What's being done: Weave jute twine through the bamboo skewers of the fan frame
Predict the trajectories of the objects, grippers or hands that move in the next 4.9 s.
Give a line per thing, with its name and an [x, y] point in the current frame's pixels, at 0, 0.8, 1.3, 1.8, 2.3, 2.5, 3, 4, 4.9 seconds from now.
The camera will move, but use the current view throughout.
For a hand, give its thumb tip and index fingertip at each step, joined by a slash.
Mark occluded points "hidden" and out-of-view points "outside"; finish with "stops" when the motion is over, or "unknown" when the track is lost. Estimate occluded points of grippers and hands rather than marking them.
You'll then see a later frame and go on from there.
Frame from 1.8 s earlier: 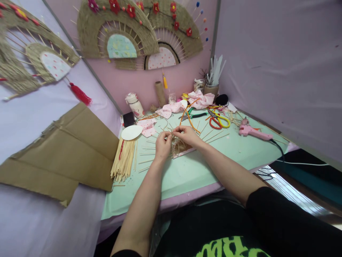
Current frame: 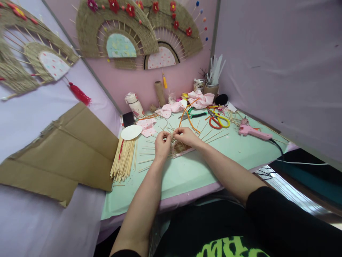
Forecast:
tangled bunch of jute twine: [174, 143] [173, 145] [174, 144] [170, 147] [173, 142] [175, 143] [176, 141] [173, 142] [170, 136]
left hand: [170, 135]/[170, 136] [169, 135]/[170, 134] [171, 136]/[172, 132] [166, 134]/[165, 135] [171, 134]/[168, 132] [174, 136]/[171, 133] [174, 136]/[174, 136] [170, 135]/[171, 136] [164, 131]/[163, 130]
right hand: [174, 136]/[173, 137] [172, 136]/[173, 137] [172, 135]/[174, 136] [171, 142]/[170, 143] [173, 130]/[171, 133] [172, 133]/[170, 133] [175, 127]/[173, 127] [175, 133]/[175, 135] [177, 124]/[177, 126]

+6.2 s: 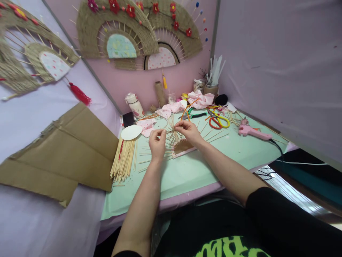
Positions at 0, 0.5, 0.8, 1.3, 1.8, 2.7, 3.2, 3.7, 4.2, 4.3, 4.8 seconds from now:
left hand: [164, 131]/[164, 131] [170, 133]/[169, 133] [170, 133]/[169, 134] [166, 133]/[160, 127] [171, 134]/[171, 133] stops
right hand: [175, 128]/[176, 127] [172, 132]/[172, 132] [173, 132]/[173, 133] [174, 132]/[175, 134] stops

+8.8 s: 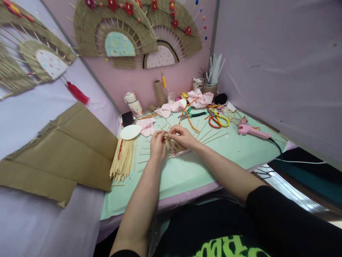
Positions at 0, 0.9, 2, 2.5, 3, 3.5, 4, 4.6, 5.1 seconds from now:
tangled bunch of jute twine: [170, 143] [172, 141] [176, 140] [175, 139] [176, 140] [176, 139] [176, 141] [171, 139] [175, 140]
left hand: [165, 132]/[163, 132] [155, 128]/[164, 130] [176, 135]/[171, 133] [171, 134]/[167, 131] [172, 135]/[172, 133] [173, 133]/[173, 134] [174, 133]/[174, 134] [166, 130]/[167, 132] [170, 132]/[170, 134]
right hand: [168, 135]/[170, 136] [171, 130]/[173, 133] [173, 128]/[173, 129] [174, 128]/[174, 128] [174, 128]/[173, 128] [175, 128]/[175, 127] [175, 128]/[174, 127] [172, 134]/[172, 133] [172, 130]/[174, 127]

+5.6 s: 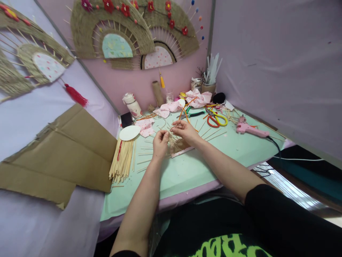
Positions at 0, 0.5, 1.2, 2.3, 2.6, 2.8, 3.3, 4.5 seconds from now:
right hand: [172, 129]/[173, 125] [174, 126]/[175, 122] [171, 132]/[171, 131] [172, 130]/[173, 128] [172, 131]/[174, 125] [175, 125]/[176, 127] [171, 131]/[171, 131] [172, 131]/[172, 133]

